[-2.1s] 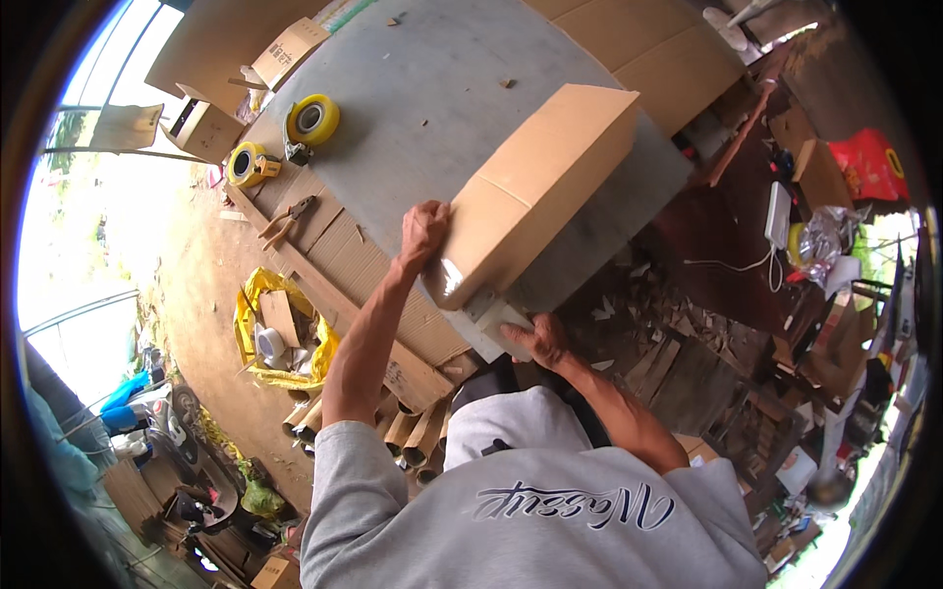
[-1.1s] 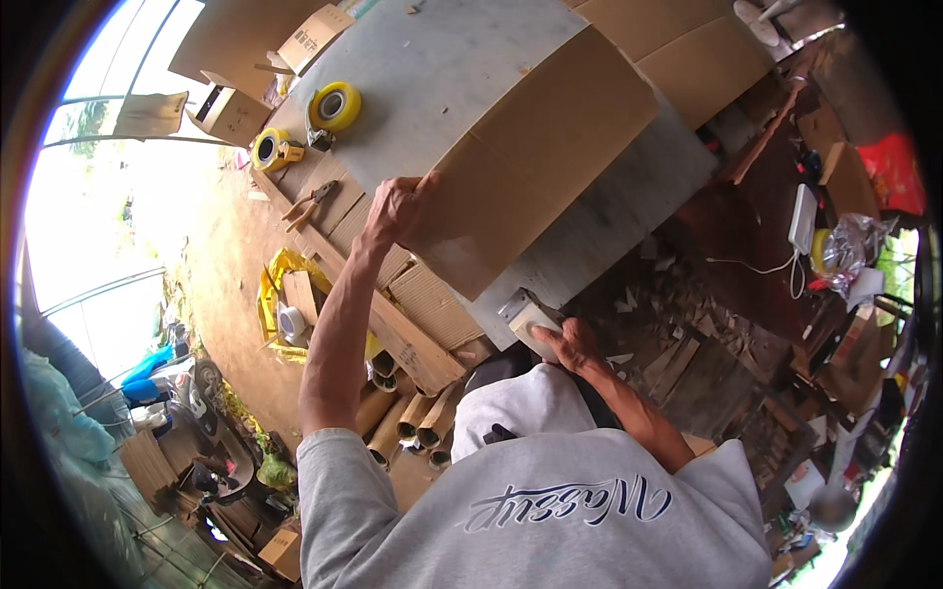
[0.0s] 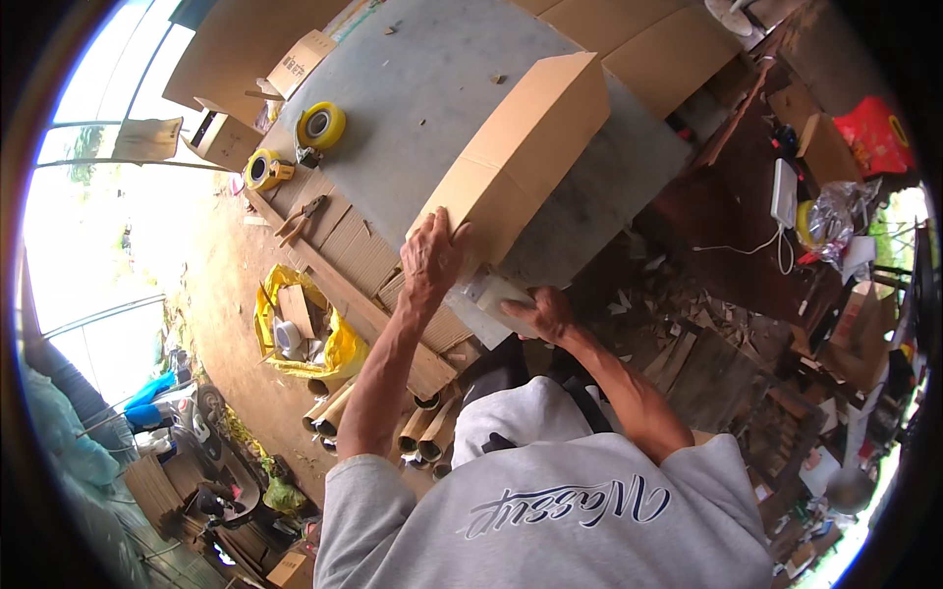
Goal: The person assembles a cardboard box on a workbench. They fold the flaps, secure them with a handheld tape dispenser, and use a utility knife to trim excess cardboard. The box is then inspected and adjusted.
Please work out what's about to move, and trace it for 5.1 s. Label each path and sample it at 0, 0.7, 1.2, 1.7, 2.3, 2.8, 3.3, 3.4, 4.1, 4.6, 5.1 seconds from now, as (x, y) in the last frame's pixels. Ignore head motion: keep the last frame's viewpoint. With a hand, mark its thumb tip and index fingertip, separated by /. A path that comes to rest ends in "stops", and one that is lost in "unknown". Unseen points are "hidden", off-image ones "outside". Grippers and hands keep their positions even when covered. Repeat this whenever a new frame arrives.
long brown cardboard box: (519, 162) (496, 156) (452, 130) (516, 167) (494, 148) (490, 149) (496, 145) (495, 144) (493, 148) (497, 158) (497, 158)
white handheld tape dispenser: (501, 299) (523, 313) (461, 262) (511, 296) (483, 276) (505, 273) (505, 264) (508, 264) (543, 309) (580, 283) (634, 212)
left hand: (468, 224)/(440, 209) (414, 186)/(408, 202) (365, 147)/(375, 165) (428, 183)/(426, 190) (419, 200)/(422, 213) (462, 236)/(434, 204) (467, 231)/(446, 202) (468, 228)/(448, 200) (484, 224)/(482, 191) (476, 279)/(486, 259) (572, 269)/(582, 255)
right hand: (504, 305)/(510, 307) (528, 318)/(541, 332) (464, 270)/(479, 277) (506, 297)/(516, 295) (482, 273)/(503, 286) (486, 262)/(505, 270) (475, 262)/(482, 268) (474, 256)/(482, 264) (524, 298)/(534, 308) (590, 291)/(578, 295) (630, 247)/(624, 231)

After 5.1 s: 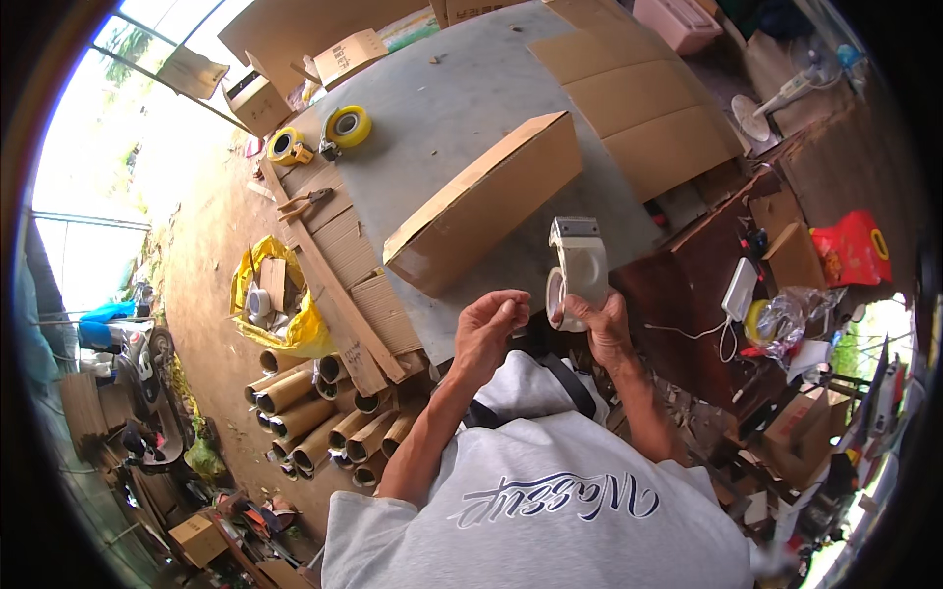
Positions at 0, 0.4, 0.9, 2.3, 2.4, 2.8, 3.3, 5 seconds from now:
white handheld tape dispenser: (578, 272) (582, 272) (592, 281) (511, 288) (502, 288) (476, 284) (497, 292) (505, 301)
left hand: (513, 305)/(525, 297) (558, 334)/(564, 325) (564, 339)/(567, 329) (486, 339)/(479, 312) (478, 333)/(473, 312) (444, 326)/(438, 314) (413, 297)/(398, 291) (420, 318)/(413, 315)
right hand: (566, 300)/(566, 286) (568, 326)/(579, 291) (578, 328)/(590, 290) (491, 327)/(498, 311) (480, 328)/(489, 312) (454, 323)/(465, 306) (474, 327)/(485, 310) (488, 344)/(495, 331)

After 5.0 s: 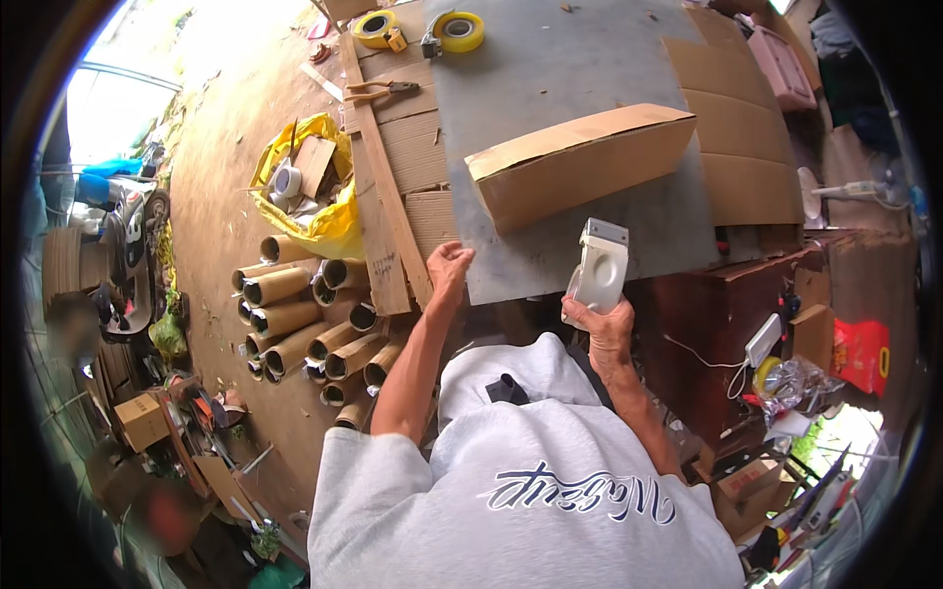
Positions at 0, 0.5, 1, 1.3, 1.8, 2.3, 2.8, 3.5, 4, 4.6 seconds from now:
white handheld tape dispenser: (600, 267) (600, 274) (606, 270) (619, 269) (620, 254) (630, 253) (602, 259) (619, 260) (619, 260) (603, 262)
left hand: (473, 251)/(463, 244) (450, 248)/(447, 245) (453, 248)/(437, 240) (474, 252)/(476, 244) (551, 289)/(569, 277) (560, 302)/(591, 288) (576, 323)/(587, 305) (567, 343)/(574, 273) (571, 349)/(573, 267) (596, 335)/(577, 264)
right hand: (567, 303)/(576, 293) (567, 307)/(575, 298) (575, 302)/(583, 293) (586, 299)/(595, 290) (578, 296)/(595, 274) (586, 298)/(606, 276) (574, 305)/(598, 270) (581, 298)/(608, 268) (582, 300)/(606, 270) (566, 303)/(593, 277)

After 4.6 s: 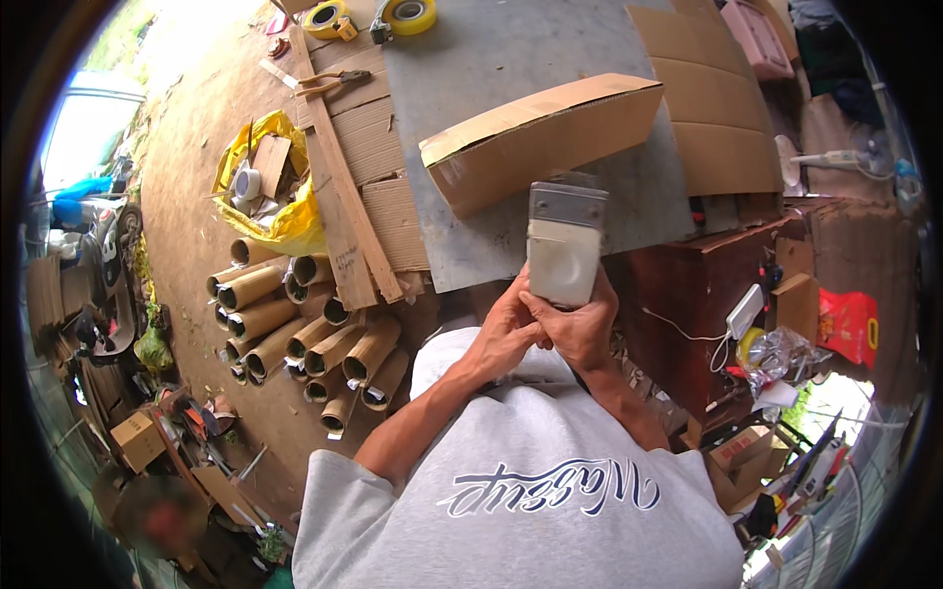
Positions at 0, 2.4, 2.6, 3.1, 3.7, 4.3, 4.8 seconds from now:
white handheld tape dispenser: (564, 244) (591, 242) (589, 246) (563, 255) (586, 251) stops
left hand: (561, 322)/(538, 247) (538, 355)/(531, 257) (542, 355)/(529, 257) (540, 355)/(528, 261) (542, 359)/(524, 265) (527, 324)/(501, 253) (529, 302)/(527, 283)
right hand: (527, 290)/(555, 262) (535, 285)/(564, 258) (534, 289)/(564, 262) (522, 302)/(550, 276) (532, 296)/(562, 271) (541, 303)/(549, 290) (539, 296)/(548, 287)

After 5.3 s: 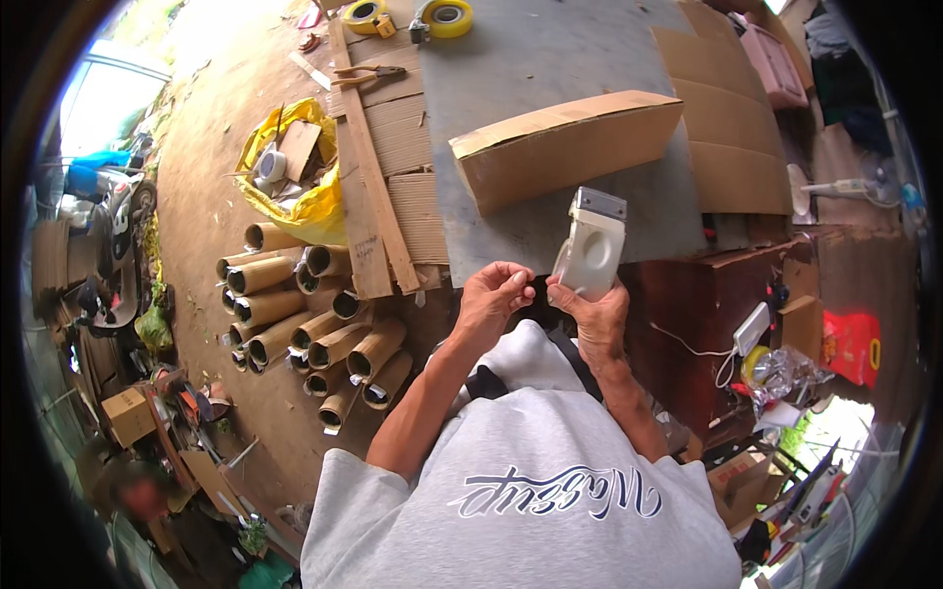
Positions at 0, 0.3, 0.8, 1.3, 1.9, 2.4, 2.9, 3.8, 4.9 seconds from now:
long brown cardboard box: (566, 149) (566, 149) (566, 149) (566, 149) (572, 142) (564, 170) (568, 164) stops
white handheld tape dispenser: (591, 246) (596, 249) (615, 242) (649, 238) (672, 263) (642, 267) (602, 261) (583, 240) (570, 216)
left hand: (521, 273)/(523, 276) (464, 278)/(462, 276) (447, 277)/(447, 277) (433, 279)/(436, 301) (569, 135)/(565, 107) (550, 173)/(557, 148) (613, 208)/(609, 215) (565, 133)/(562, 135) (551, 140)/(549, 130)
right hand: (551, 287)/(563, 275) (558, 287)/(571, 271) (579, 278)/(590, 268) (618, 272)/(628, 261) (639, 279)/(648, 275) (622, 290)/(617, 278) (593, 300)/(610, 268) (586, 252)/(575, 253) (573, 217)/(563, 220)

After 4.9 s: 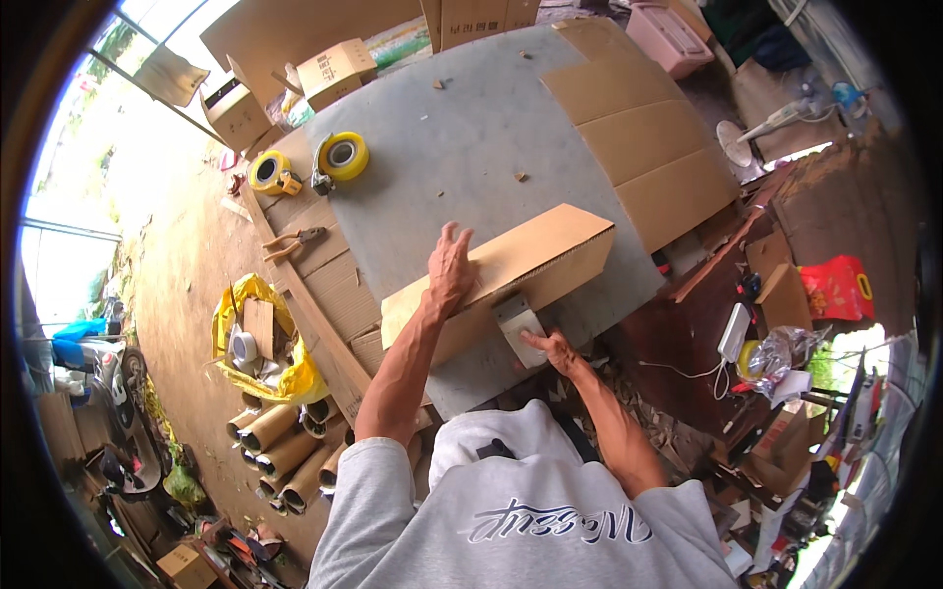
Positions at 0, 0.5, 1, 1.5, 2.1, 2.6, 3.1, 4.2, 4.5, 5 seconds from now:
long brown cardboard box: (501, 280) (504, 290) (507, 295) (508, 295) (510, 279) (488, 247) (454, 222) (504, 301) stops
white handheld tape dispenser: (522, 330) (524, 328) (534, 366) (545, 382) (531, 360) (513, 330) (464, 281) (507, 327) (531, 372) (541, 386)
left hand: (481, 258)/(476, 248) (508, 281)/(499, 258) (502, 275)/(491, 260) (502, 270)/(489, 264) (485, 234)/(456, 249) (454, 198)/(434, 206) (423, 194)/(419, 195) (457, 296)/(464, 281) (467, 301)/(465, 283) (463, 283)/(455, 278)
right hand: (524, 333)/(517, 333) (526, 330)/(517, 337) (539, 368)/(532, 372) (547, 384)/(538, 386) (537, 362)/(530, 366) (518, 335)/(510, 337) (464, 288)/(462, 298) (512, 336)/(511, 342) (534, 374)/(528, 375) (543, 389)/(537, 394)

